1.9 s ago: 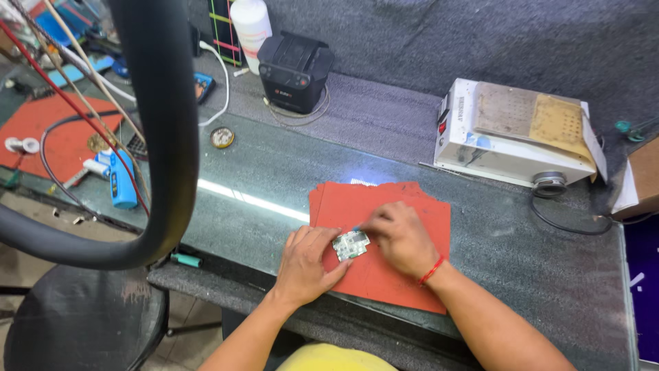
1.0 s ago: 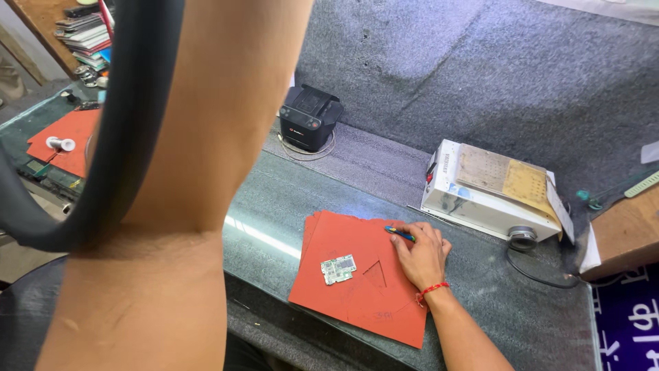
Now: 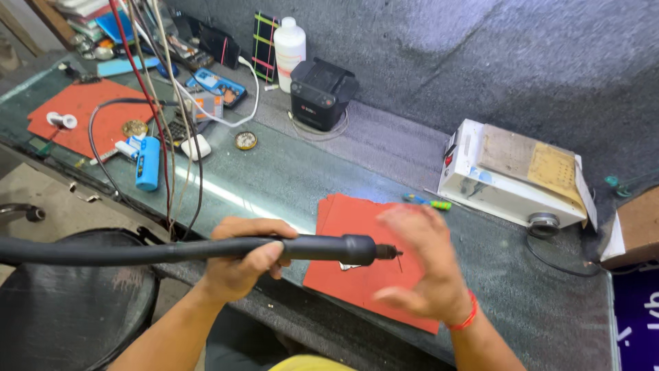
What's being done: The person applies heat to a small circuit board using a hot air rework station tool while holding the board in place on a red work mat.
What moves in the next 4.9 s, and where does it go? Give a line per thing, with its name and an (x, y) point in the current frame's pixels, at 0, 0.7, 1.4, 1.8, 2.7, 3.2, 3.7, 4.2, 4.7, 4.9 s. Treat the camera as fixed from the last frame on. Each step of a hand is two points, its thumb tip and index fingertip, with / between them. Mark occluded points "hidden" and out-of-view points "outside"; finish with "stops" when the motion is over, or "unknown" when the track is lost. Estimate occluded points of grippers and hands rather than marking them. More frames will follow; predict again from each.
black hot air gun with hose: (314, 248) (265, 217) (272, 205) (267, 220) (274, 229) (278, 227) (277, 228) (281, 231) stops
small green circuit board: (350, 266) (336, 226) (327, 225) (326, 228) (330, 232) (332, 237) stops
left hand: (271, 244)/(288, 233) (273, 208)/(279, 211) (267, 187)/(282, 199) (261, 215)/(274, 219) (274, 221)/(279, 225) (273, 217)/(280, 222) (275, 220)/(280, 225) (279, 217)/(287, 222) (278, 225)/(283, 227) (278, 227)/(282, 229)
right hand: (374, 294)/(390, 223) (348, 254)/(342, 210) (335, 246)/(339, 214) (343, 243)/(342, 220) (344, 250)/(345, 224) (353, 243)/(349, 229) stops

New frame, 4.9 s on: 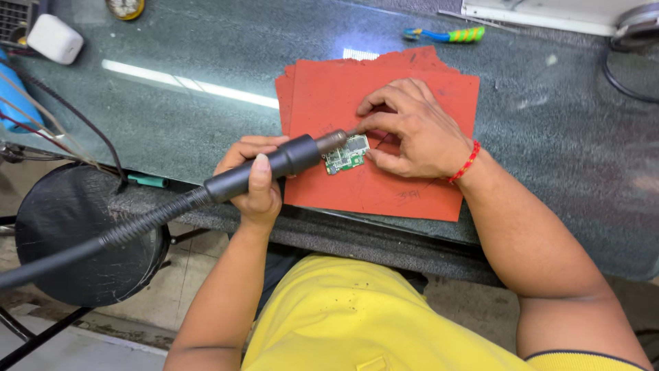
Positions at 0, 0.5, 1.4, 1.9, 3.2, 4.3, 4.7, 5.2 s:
black hot air gun with hose: (270, 166) (263, 171) (275, 178) (270, 173) (266, 167) (271, 174) (270, 181) (279, 179)
small green circuit board: (345, 154) (347, 153) (352, 152) (354, 148) (357, 153) (354, 155) (354, 153) (355, 143)
left hand: (263, 163)/(271, 156) (259, 169)/(270, 162) (275, 169)/(282, 161) (267, 167)/(275, 160) (265, 167)/(276, 161) (272, 172)/(276, 162) (263, 172)/(273, 163) (273, 176)/(280, 165)
right hand: (372, 155)/(363, 132) (375, 154)/(364, 134) (379, 151)/(365, 130) (384, 150)/(371, 127) (384, 150)/(370, 129) (379, 151)/(371, 127) (381, 153)/(373, 130) (380, 146)/(372, 120)

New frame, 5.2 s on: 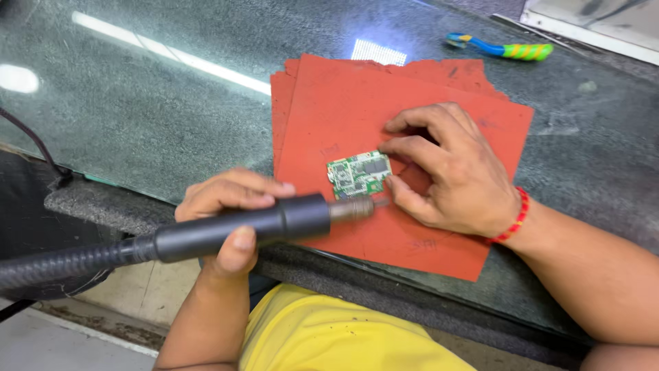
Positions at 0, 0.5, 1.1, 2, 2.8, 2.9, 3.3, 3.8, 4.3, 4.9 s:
black hot air gun with hose: (254, 225) (253, 221) (238, 218) (238, 215) (244, 209) (251, 229) (240, 196) (238, 201) (233, 202) (250, 207)
left hand: (245, 228)/(258, 199) (243, 222)/(254, 198) (232, 220)/(251, 198) (237, 220)/(245, 198) (245, 216)/(247, 193) (248, 225)/(250, 199) (239, 208)/(249, 189) (242, 204)/(247, 183) (231, 209)/(240, 186) (243, 211)/(249, 190)
right hand: (391, 181)/(386, 148) (394, 186)/(383, 154) (390, 187)/(378, 155) (391, 181)/(381, 148) (391, 182)/(381, 150) (391, 179)/(383, 146) (386, 195)/(381, 150) (384, 190)/(381, 144) (382, 188)/(384, 141) (390, 179)/(382, 145)

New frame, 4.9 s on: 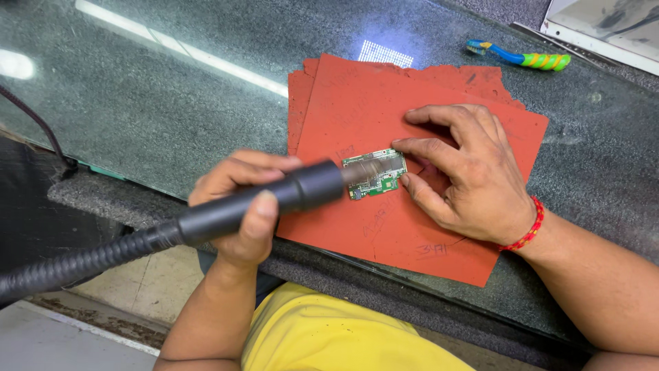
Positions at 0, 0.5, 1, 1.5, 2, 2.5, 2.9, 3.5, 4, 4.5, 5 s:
black hot air gun with hose: (271, 199) (287, 205) (275, 191) (271, 185) (272, 192) (267, 203) (286, 203) (258, 213) (263, 196) (254, 188) (250, 204)
small green circuit board: (375, 173) (384, 165) (385, 160) (379, 165) (382, 167) (381, 167) (381, 166) (367, 167) (365, 165) (365, 167) (365, 172)
left hand: (265, 201)/(268, 182) (281, 195)/(285, 185) (271, 189)/(280, 182) (259, 180)/(277, 174) (264, 184)/(280, 177) (254, 194)/(272, 190) (277, 198)/(293, 191) (244, 191)/(260, 191) (259, 196)/(262, 179) (255, 191)/(259, 173) (250, 205)/(255, 190)
right hand: (406, 178)/(400, 144) (415, 172)/(407, 145) (415, 161)/(410, 136) (411, 168)/(405, 140) (414, 169)/(406, 137) (413, 171)/(405, 140) (413, 171)/(403, 138) (402, 170)/(392, 140) (398, 169)/(390, 138) (398, 172)/(390, 139) (393, 193)/(387, 147)

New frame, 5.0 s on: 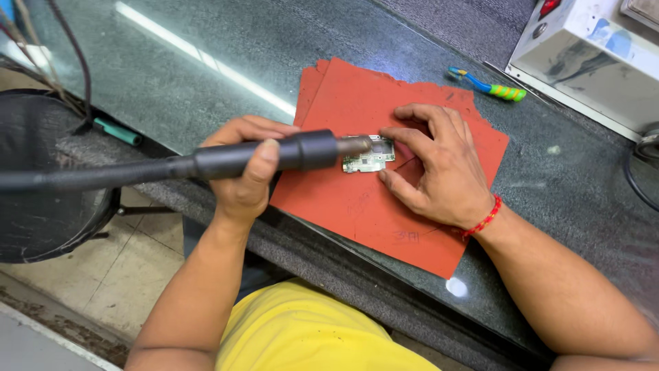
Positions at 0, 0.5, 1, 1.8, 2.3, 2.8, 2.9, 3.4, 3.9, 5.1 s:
black hot air gun with hose: (274, 155) (283, 156) (293, 169) (295, 161) (287, 172) (282, 150) (282, 151) (270, 150) (259, 157) (288, 163)
small green circuit board: (368, 154) (371, 157) (374, 157) (380, 154) (378, 152) (370, 150) (372, 153) (364, 149) (353, 152) (367, 177)
left hand: (276, 151)/(278, 147) (285, 140)/(292, 139) (282, 155)/(294, 158) (289, 151)/(293, 149) (275, 156)/(281, 157) (276, 147)/(280, 142) (275, 146)/(278, 141) (263, 140)/(272, 139) (248, 143)/(260, 144) (286, 152)/(294, 158)
right hand: (388, 175)/(388, 134) (390, 177)/(388, 139) (397, 179)/(390, 141) (401, 171)/(396, 136) (399, 171)/(394, 132) (392, 167)/(391, 130) (392, 168)/(391, 132) (387, 166)/(387, 127) (375, 169)/(376, 132) (394, 184)/(391, 153)

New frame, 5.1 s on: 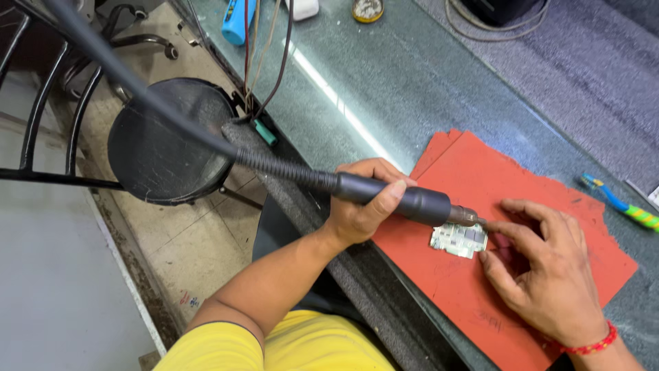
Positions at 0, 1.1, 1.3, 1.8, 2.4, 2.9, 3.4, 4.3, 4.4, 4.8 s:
black hot air gun with hose: (398, 199) (391, 195) (365, 201) (383, 197) (390, 215) (391, 192) (381, 199) (387, 208) (391, 209) (387, 201)
small green circuit board: (459, 237) (463, 228) (457, 224) (461, 235) (467, 231) (470, 233) (466, 220) (461, 227) (462, 223) (463, 221)
left hand: (402, 189)/(404, 195) (396, 189)/(397, 194) (369, 194)/(373, 191) (389, 197)/(386, 195) (389, 206)/(388, 202) (391, 184)/(387, 186) (383, 190)/(382, 189) (393, 201)/(385, 193) (394, 209)/(384, 199) (389, 202)/(385, 192)
right hand: (486, 255)/(493, 224) (493, 242)/(498, 213) (491, 241)/(496, 215) (488, 253)/(494, 225) (495, 251)/(500, 224) (477, 256)/(500, 219) (473, 250)/(499, 212) stops

